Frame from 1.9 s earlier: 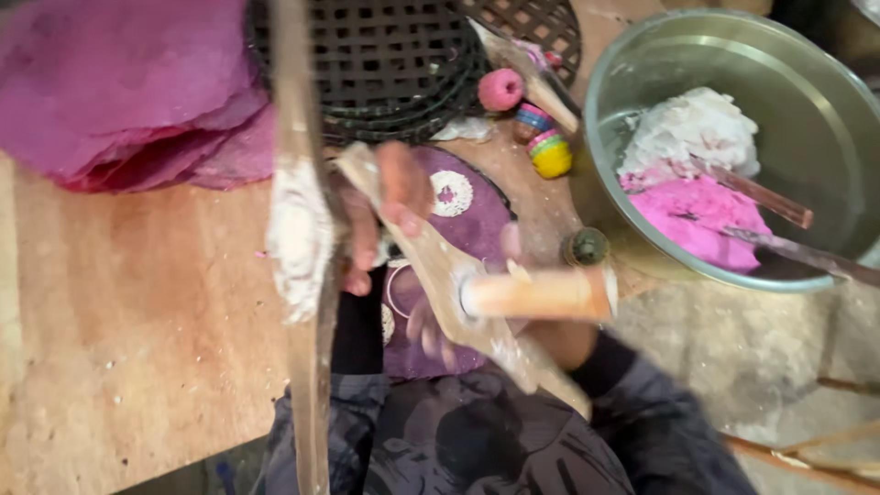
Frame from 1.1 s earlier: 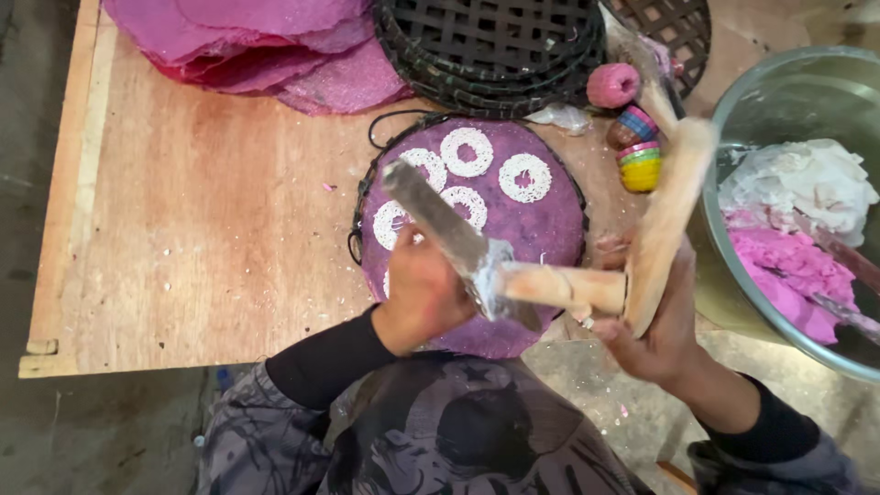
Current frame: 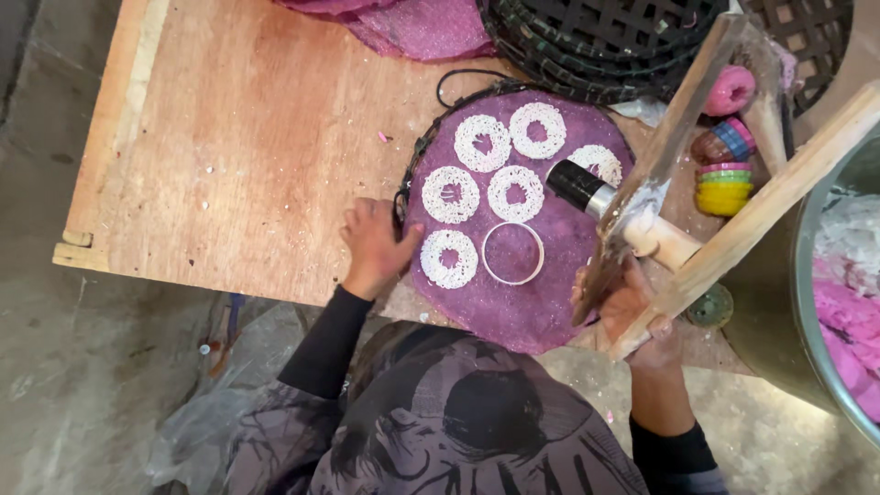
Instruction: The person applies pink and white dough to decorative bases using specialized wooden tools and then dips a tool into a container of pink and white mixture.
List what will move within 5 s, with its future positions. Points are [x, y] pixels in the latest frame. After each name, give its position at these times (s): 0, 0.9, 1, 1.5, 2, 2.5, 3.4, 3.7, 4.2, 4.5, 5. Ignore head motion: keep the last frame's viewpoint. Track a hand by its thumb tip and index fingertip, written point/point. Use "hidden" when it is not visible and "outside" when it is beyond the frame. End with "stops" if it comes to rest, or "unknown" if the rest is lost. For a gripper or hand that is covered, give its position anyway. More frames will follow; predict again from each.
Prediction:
dark wooden press barrel with handles: [633, 206] [554, 199] [523, 199] [467, 205] [456, 216] [460, 205] [470, 195] [398, 189] [376, 202] [426, 193] [572, 206]
light wooden plunger with handles: [722, 247] [622, 198] [588, 182] [513, 175] [492, 195] [502, 190] [522, 174] [434, 157] [399, 163] [454, 159] [628, 190]
thin white guide ring: [513, 253] [513, 253] [513, 253] [513, 253] [513, 253] [513, 253] [513, 253] [513, 253] [499, 225] [516, 233] [514, 225]
round tray with purple mesh liner: [520, 217] [481, 188] stops
left hand: [417, 229]/[391, 212] [429, 78]/[395, 16] [373, 49]/[408, 3] [305, 106]/[365, 101] [312, 116]/[345, 123] [341, 110]/[368, 117] [483, 231]/[483, 157] [457, 202]/[436, 147] [436, 203]/[410, 155] [482, 214]/[460, 158] [426, 62]/[535, 34]
right hand: [665, 325]/[611, 245] [635, 289]/[596, 248] [626, 276]/[583, 248] [585, 191]/[571, 226] [555, 208]/[566, 238] [554, 206]/[577, 227] [572, 218]/[565, 224] [497, 217]/[483, 203] [507, 249]/[505, 180] [526, 254]/[533, 187] [673, 272]/[626, 240]

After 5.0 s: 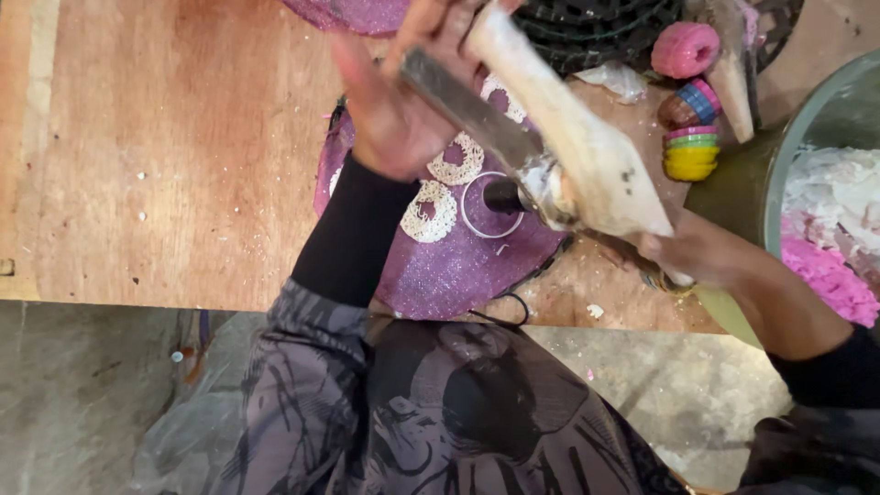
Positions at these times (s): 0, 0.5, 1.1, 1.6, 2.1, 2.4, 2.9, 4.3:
dark wooden press barrel with handles: [543, 186] [486, 198] [491, 191] [466, 201] [500, 158] [443, 173] [414, 170] [530, 271]
light wooden plunger with handles: [598, 165] [521, 183] [540, 183] [505, 193] [543, 147] [457, 124] [434, 126] [628, 256]
thin white guide ring: [492, 205] [492, 205] [492, 205] [492, 205] [492, 205] [492, 208] [498, 227] [484, 299]
left hand: [375, 36]/[494, 1] [373, 70]/[399, 119] [406, 91]/[411, 130] [366, 97]/[375, 134] [518, 217]/[514, 124] [488, 169]/[470, 125] [470, 178]/[454, 134] [512, 262]/[513, 238]
right hand: [647, 246]/[599, 216] [556, 217]/[571, 237] [574, 218]/[608, 239] [540, 224]/[572, 251] [590, 206]/[586, 225] [505, 235]/[514, 188] [498, 269]/[506, 199] [615, 204]/[666, 167]

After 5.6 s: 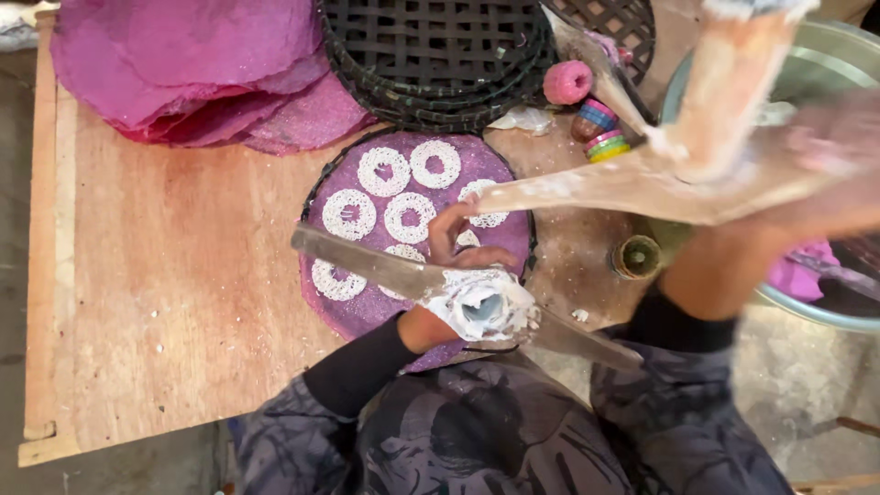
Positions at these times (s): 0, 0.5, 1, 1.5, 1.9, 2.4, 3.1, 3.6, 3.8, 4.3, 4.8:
dark wooden press barrel with handles: [478, 305] [465, 317] [446, 329] [439, 329] [446, 339] [444, 332] [510, 255] [504, 248] [500, 244] [491, 239] [502, 245]
light wooden plunger with handles: [701, 172] [478, 175] [524, 204] [509, 204] [519, 208] [516, 208] [444, 166] [445, 167] [438, 166] [441, 155] [455, 126]
reddish-brown wooden spatula: [855, 253] [855, 253] [855, 253] [855, 253] [855, 253] [855, 253] [855, 253] [855, 253] [855, 253] [855, 253] outside
left hand: [517, 292]/[507, 258] [512, 291]/[490, 265] [475, 272]/[459, 254] [496, 313]/[455, 253] [502, 331]/[468, 273] [490, 300]/[462, 260] [530, 225]/[524, 192] [522, 220]/[512, 189] [514, 213]/[507, 188] [525, 229]/[511, 190] [507, 214]/[499, 185]
right hand: [706, 137]/[687, 139] [639, 175]/[613, 174] [491, 296]/[479, 273] [478, 303]/[467, 256] [486, 310]/[479, 274] [484, 300]/[485, 298] [548, 271]/[572, 256] [553, 256]/[553, 216] [542, 280]/[536, 247] [518, 261]/[523, 236] [789, 186]/[811, 183]

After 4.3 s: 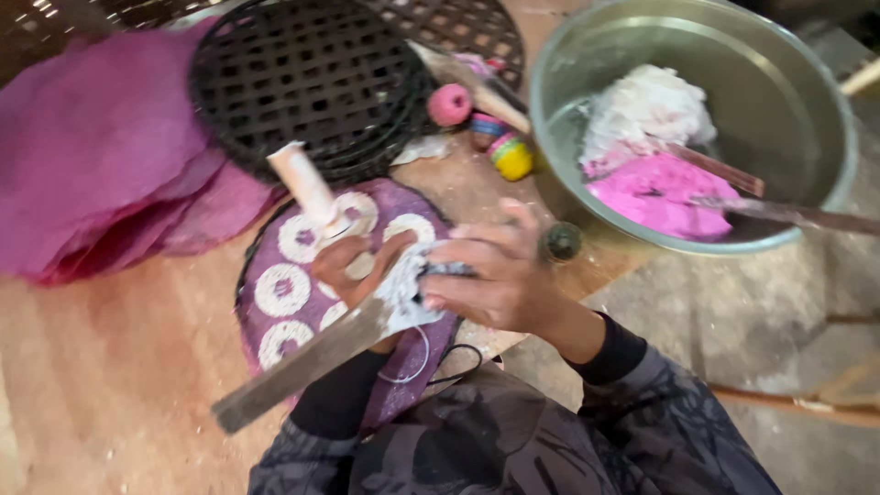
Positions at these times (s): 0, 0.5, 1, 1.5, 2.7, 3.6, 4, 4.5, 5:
dark wooden press barrel with handles: [406, 292] [419, 293] [388, 325] [393, 330] [416, 277] [376, 220] [157, 281] [228, 238] [269, 255]
light wooden plunger with handles: [333, 230] [339, 199] [311, 240] [312, 240] [272, 253] [266, 230] [197, 190] [414, 285] [520, 276]
reddish-brown wooden spatula: [718, 169] [745, 122] [763, 90] [691, 145] [499, 265] [473, 301] [661, 131] [706, 170] [706, 170]
left hand: [436, 272]/[409, 242] [416, 262]/[400, 238] [368, 298]/[358, 278] [360, 301]/[357, 281] [396, 245]/[394, 236] [379, 211]/[352, 189] [265, 198]/[256, 178] [286, 274]/[272, 253] [311, 248]/[291, 221]
right hand: [427, 311]/[421, 288] [680, 149]/[699, 140] [693, 94]/[697, 96] [628, 141]/[630, 146] [519, 275]/[532, 253] [479, 306]/[491, 300] [695, 157]/[699, 157] [524, 171]/[519, 176] [540, 260]/[457, 272]

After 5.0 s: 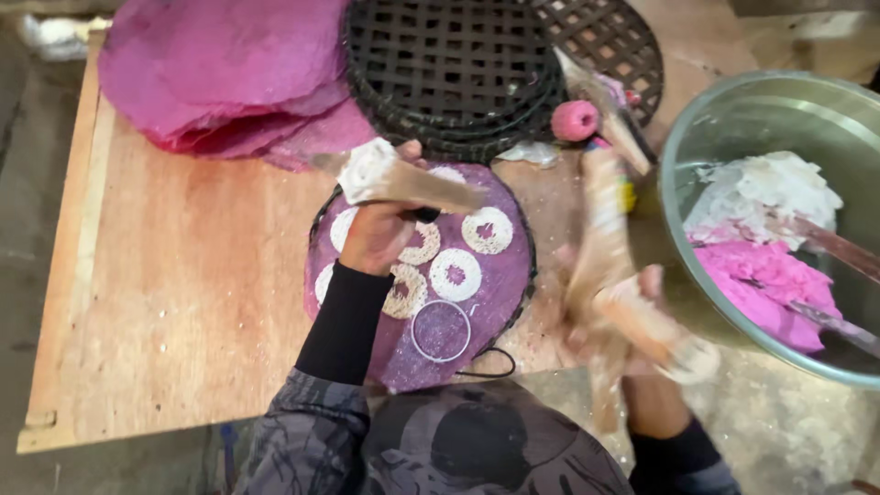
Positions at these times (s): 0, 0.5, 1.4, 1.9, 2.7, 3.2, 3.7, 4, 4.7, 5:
dark wooden press barrel with handles: [378, 176] [411, 243] [415, 264] [469, 287] [498, 323] [509, 262] [503, 259] [380, 206] [383, 197] [463, 274]
light wooden plunger with handles: [608, 282] [663, 250] [526, 324] [517, 217] [491, 164] [466, 173] [455, 173] [474, 195] [649, 289] [628, 268]
left hand: [419, 183]/[407, 152] [446, 294]/[459, 261] [465, 297]/[466, 263] [513, 267]/[502, 238] [518, 269]/[543, 285] [521, 220]/[526, 190] [511, 224]/[510, 197] [427, 213]/[418, 185] [433, 212]/[427, 185] [494, 291]/[474, 255]
right hand: [637, 272]/[542, 257] [705, 268]/[650, 211] [553, 283]/[494, 327] [772, 301]/[751, 275] [549, 325]/[541, 306] [580, 285]/[576, 253] [530, 273]/[536, 263] [784, 225]/[752, 212] [680, 274]/[589, 244] [641, 303]/[612, 234]

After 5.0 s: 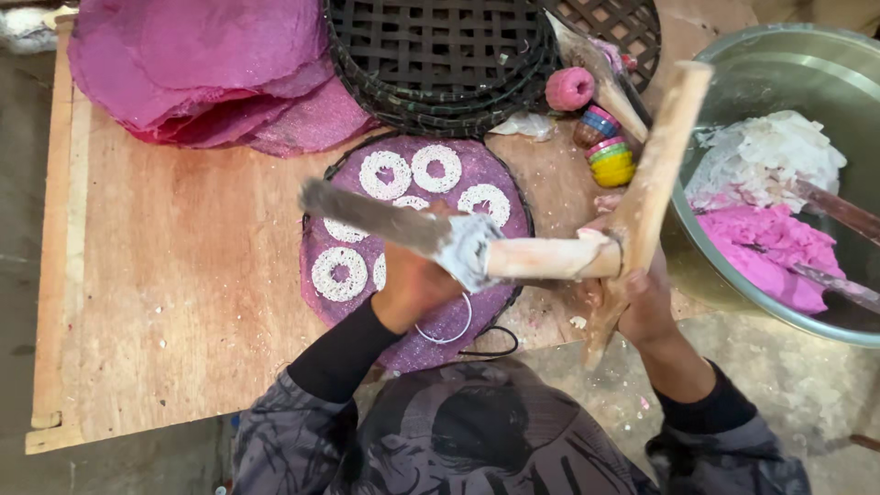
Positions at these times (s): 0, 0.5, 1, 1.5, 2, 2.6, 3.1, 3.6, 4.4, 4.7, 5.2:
dark wooden press barrel with handles: [461, 250] [495, 299] [453, 242] [404, 273] [430, 287] [427, 302] [400, 292] [421, 299] [295, 288] [298, 298] [279, 315]
light wooden plunger with handles: [630, 241] [530, 275] [497, 210] [468, 242] [448, 260] [448, 277] [434, 271] [441, 277] [322, 255] [306, 259] [294, 274]
thin white guide ring: [443, 315] [443, 315] [443, 315] [443, 315] [443, 315] [443, 315] [443, 315] [443, 315] [436, 299] [400, 313] [383, 315]
left hand: [492, 268]/[472, 231] [501, 325]/[496, 293] [390, 278]/[354, 255] [247, 226]/[279, 173] [264, 243]/[309, 250] [294, 261]/[321, 276] [279, 249]/[306, 272] [274, 267]/[315, 247] [369, 271]/[329, 239] [359, 277]/[319, 249] [338, 284]/[300, 263]
right hand: [642, 274]/[613, 207] [523, 333]/[537, 250] [525, 303]/[483, 284] [528, 289]/[504, 279] [526, 254]/[534, 275] [500, 274]/[515, 300] [484, 282]/[519, 283] [505, 279]/[538, 295] [451, 328]/[426, 273] [422, 334]/[391, 273] [414, 317]/[390, 281]

